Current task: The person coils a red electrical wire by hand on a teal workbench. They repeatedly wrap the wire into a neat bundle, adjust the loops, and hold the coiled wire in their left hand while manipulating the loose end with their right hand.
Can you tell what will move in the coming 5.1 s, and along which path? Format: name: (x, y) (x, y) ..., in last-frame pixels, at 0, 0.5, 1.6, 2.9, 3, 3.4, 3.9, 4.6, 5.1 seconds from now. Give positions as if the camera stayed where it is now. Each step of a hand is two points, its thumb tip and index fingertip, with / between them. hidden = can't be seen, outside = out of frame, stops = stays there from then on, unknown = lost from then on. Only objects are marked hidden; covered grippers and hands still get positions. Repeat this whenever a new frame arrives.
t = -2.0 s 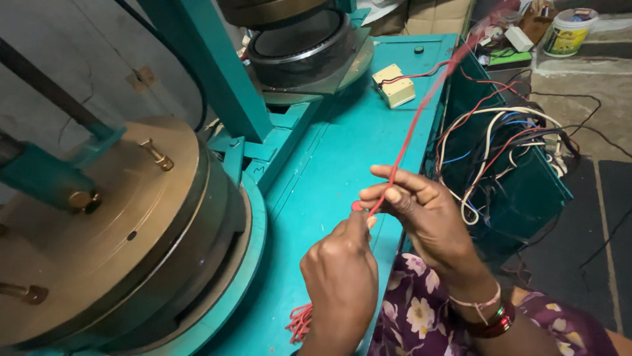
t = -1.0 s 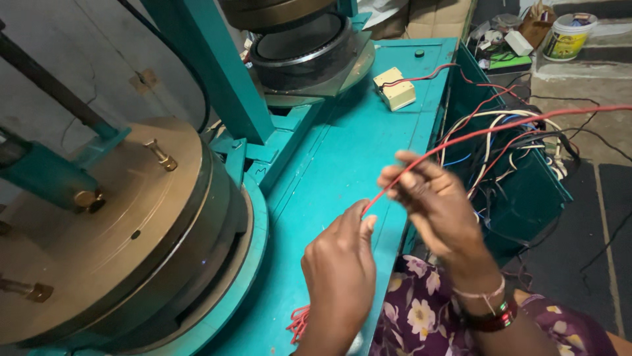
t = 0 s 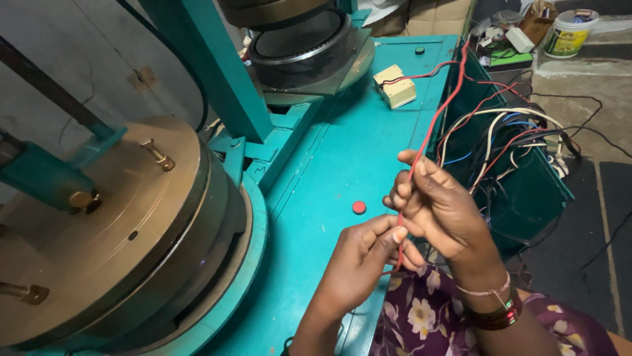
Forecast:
red electrical wire bundle: (400, 247) (303, 320) (356, 302) (363, 292) (355, 306) (353, 308) (365, 314) (360, 299) (372, 280)
left hand: (403, 229)/(420, 236) (393, 216)/(404, 223) (381, 228)/(382, 227) (374, 218)/(375, 241) (376, 221)/(373, 244) (372, 216)/(372, 237) (388, 222)/(379, 241) (374, 215)/(374, 231) (371, 221)/(375, 230)
right hand: (423, 166)/(401, 159) (432, 163)/(402, 153) (448, 110)/(430, 95) (401, 181)/(391, 174) (402, 183)/(391, 175) (421, 166)/(396, 163) (432, 159)/(411, 157) (394, 188)/(379, 184) (414, 156)/(395, 150)

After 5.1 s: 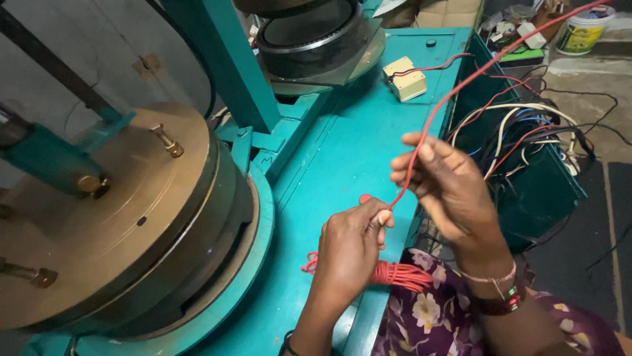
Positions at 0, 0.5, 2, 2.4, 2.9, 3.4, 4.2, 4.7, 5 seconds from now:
red electrical wire bundle: (382, 273) (388, 258) (376, 241) (374, 246) (375, 247) (385, 243) (389, 198) (392, 183) (365, 161)
left hand: (382, 214)/(386, 223) (383, 212)/(384, 222) (384, 223)/(379, 223) (380, 218)/(376, 216) (381, 221)/(378, 223) (387, 214)/(382, 211) (373, 226)/(362, 207) (360, 213)/(355, 185) (357, 194)/(337, 177)
right hand: (428, 149)/(408, 143) (415, 176)/(404, 148) (446, 144)/(441, 133) (458, 152)/(454, 145) (459, 157)/(455, 153) (403, 191)/(392, 174) (426, 169)/(422, 158) (446, 155)/(437, 154) (456, 174)/(454, 169)

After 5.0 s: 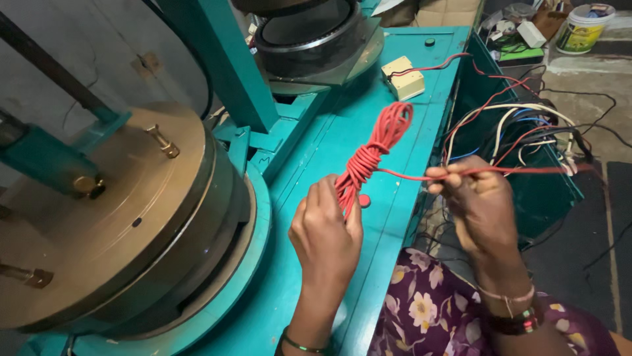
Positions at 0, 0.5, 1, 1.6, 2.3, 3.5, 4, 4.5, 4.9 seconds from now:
red electrical wire bundle: (364, 162) (338, 164) (343, 156) (335, 206) (355, 252) (282, 223) (276, 210) (288, 195) (307, 183)
left hand: (355, 195)/(336, 178) (340, 195)/(323, 194) (334, 178)/(330, 181) (345, 226)/(322, 214) (362, 191)/(366, 198) (351, 193)/(353, 191) (358, 164)/(348, 171) (371, 167)/(363, 167) (398, 172)/(383, 171)
right hand: (454, 176)/(452, 171) (414, 223)/(416, 222) (413, 212)/(412, 210) (374, 163)/(373, 159) (421, 165)/(407, 152) (403, 183)/(408, 173) (398, 165)/(397, 159) (419, 170)/(423, 161) (452, 174)/(452, 155)

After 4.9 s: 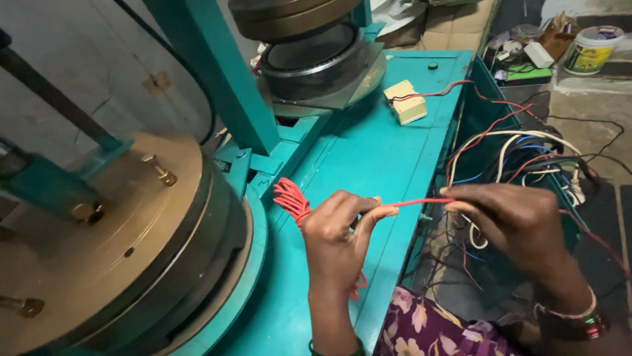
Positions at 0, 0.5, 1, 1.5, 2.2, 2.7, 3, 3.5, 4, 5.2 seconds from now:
red electrical wire bundle: (301, 215) (296, 206) (297, 220) (346, 253) (338, 236) (348, 235) (364, 253) (306, 196) (299, 220) (291, 211)
left hand: (393, 207)/(377, 206) (396, 202)/(372, 208) (388, 222)/(369, 222) (367, 219)/(360, 214) (340, 203)/(335, 203) (350, 202)/(344, 202) (368, 220)/(364, 214) (353, 205)/(348, 206) (363, 261)/(348, 253) (345, 233)/(332, 232)
right hand: (450, 209)/(450, 190) (438, 197)/(414, 184) (438, 231)/(410, 219) (437, 169)/(407, 166) (446, 164)/(416, 159) (389, 182)/(379, 170) (396, 186)/(388, 176) (391, 196)/(379, 182) (408, 249)/(384, 233) (438, 229)/(401, 202)

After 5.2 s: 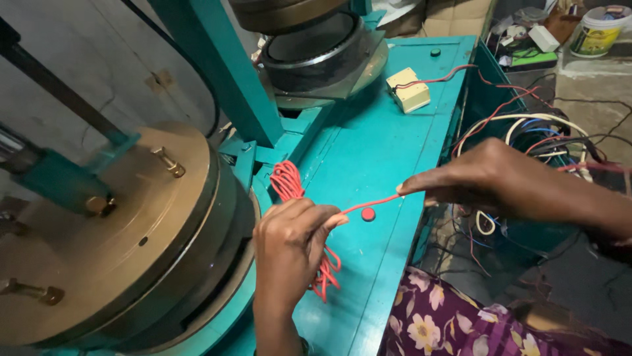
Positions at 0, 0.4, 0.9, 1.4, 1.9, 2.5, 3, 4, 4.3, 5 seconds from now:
red electrical wire bundle: (293, 197) (278, 195) (266, 190) (276, 188) (354, 225) (353, 188) (334, 180) (331, 185) (338, 183) (312, 176)
left hand: (348, 216)/(335, 215) (335, 211)/(321, 211) (318, 209)/(305, 209) (338, 206)/(326, 203) (391, 224)/(378, 180) (331, 190)/(367, 204) (340, 193)/(352, 179) (355, 194)/(332, 169) (355, 195)/(329, 171) (337, 184)/(307, 163)
right hand: (441, 209)/(402, 184) (442, 207)/(412, 195) (479, 202)/(434, 188) (461, 201)/(431, 163) (396, 226)/(387, 214) (408, 205)/(402, 190) (410, 208)/(404, 195) (382, 211)/(372, 216) (376, 206)/(367, 207) (393, 227)/(381, 217)

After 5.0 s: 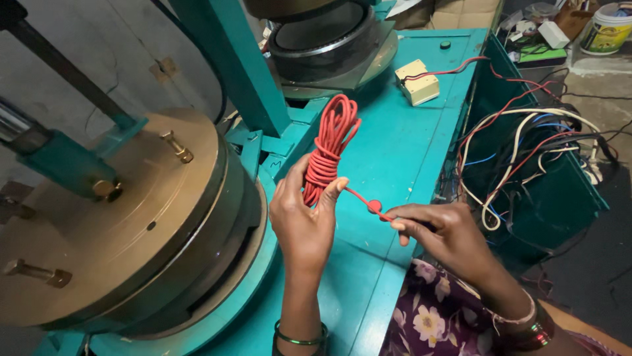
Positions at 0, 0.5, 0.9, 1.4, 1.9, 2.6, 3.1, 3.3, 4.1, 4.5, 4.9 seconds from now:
red electrical wire bundle: (322, 168) (338, 171) (344, 173) (386, 182) (394, 196) (391, 198) (384, 194) (372, 187) (369, 181) (379, 186) (399, 190)
left hand: (347, 177)/(317, 155) (361, 180)/(330, 162) (366, 183)/(334, 164) (395, 201)/(378, 173) (407, 221)/(411, 203) (396, 217)/(401, 193) (399, 212)/(396, 188) (395, 203)/(378, 178) (401, 198)/(365, 169) (393, 216)/(385, 179) (409, 216)/(399, 173)
right hand: (401, 222)/(389, 212) (392, 224)/(392, 208) (400, 210)/(390, 191) (405, 214)/(396, 201) (420, 217)/(412, 207) (425, 218)/(416, 211) (426, 216)/(416, 204) (428, 223)/(419, 205) (426, 226)/(417, 206) (445, 217)/(437, 198) (429, 223)/(421, 210)

